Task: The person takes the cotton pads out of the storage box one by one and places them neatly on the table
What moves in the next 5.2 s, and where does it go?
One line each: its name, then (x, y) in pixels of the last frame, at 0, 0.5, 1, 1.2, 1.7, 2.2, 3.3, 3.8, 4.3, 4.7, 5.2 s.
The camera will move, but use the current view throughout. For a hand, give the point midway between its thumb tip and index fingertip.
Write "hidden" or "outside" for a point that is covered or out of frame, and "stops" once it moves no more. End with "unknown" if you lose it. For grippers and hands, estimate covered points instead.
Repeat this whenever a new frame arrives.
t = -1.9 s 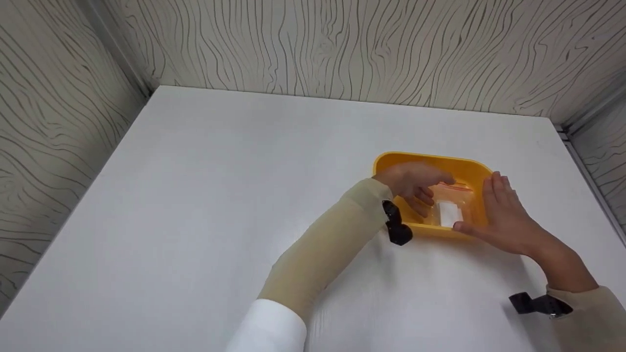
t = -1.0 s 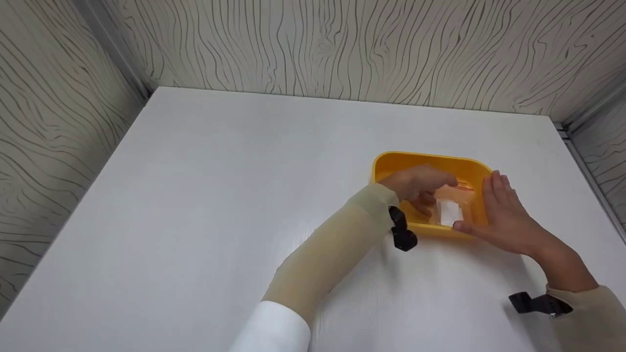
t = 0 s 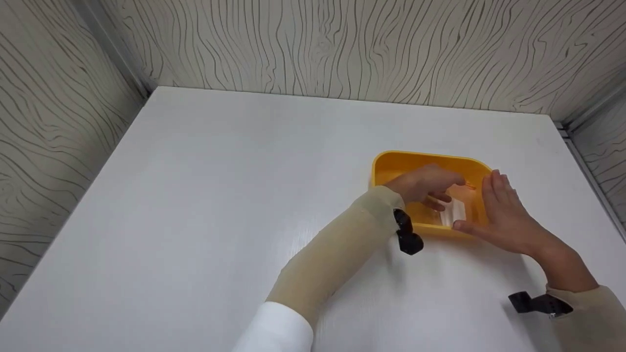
clear zip bag with cotton pad: (457, 203) (456, 204) (456, 205) (457, 204) (458, 200) (456, 193) (451, 181) (445, 177) (422, 173) (394, 169) (366, 161)
left hand: (469, 193) (471, 202) (467, 203) (464, 204) (462, 200) (460, 192) (454, 183) (446, 178) (425, 174) (396, 169) (367, 162)

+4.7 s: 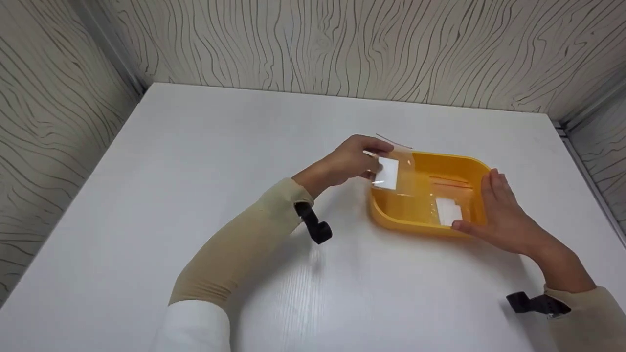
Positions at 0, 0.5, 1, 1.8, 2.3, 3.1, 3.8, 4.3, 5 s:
clear zip bag with cotton pad: (393, 167) (364, 160) (344, 156) (318, 154) (294, 153) (248, 161) (231, 161) (217, 161) (196, 164)
left hand: (395, 168) (365, 161) (346, 158) (320, 156) (294, 156) (248, 165) (230, 166) (218, 165) (198, 167)

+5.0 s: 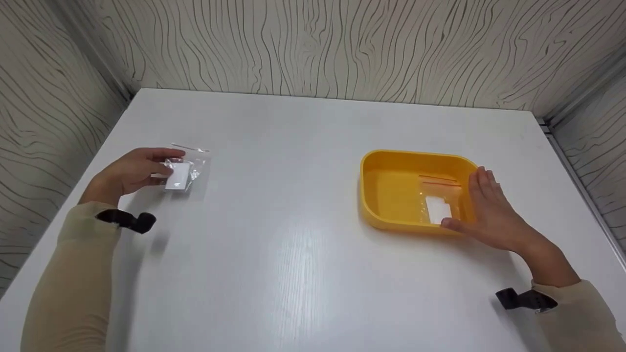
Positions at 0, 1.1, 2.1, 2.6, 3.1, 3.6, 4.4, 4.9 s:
left hand: (188, 173) (189, 179) (189, 169) (186, 167) (184, 156) (193, 149) (217, 146) (229, 147)

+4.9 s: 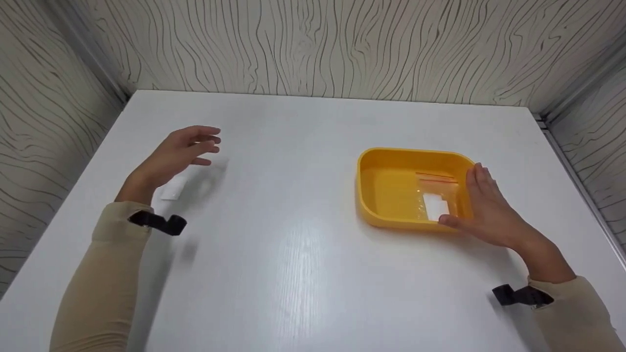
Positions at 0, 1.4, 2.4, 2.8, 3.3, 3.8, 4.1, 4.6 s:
left hand: (226, 147) (277, 145) (314, 145) (331, 147) (356, 147) (374, 147) (386, 151) (404, 152)

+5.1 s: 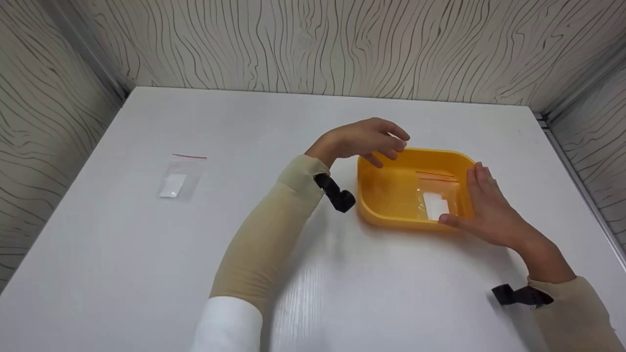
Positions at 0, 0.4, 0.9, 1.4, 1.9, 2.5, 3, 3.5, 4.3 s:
left hand: (415, 153) (432, 154) (442, 170) (439, 176) (437, 183) (444, 181) (455, 184) (455, 186) (445, 194)

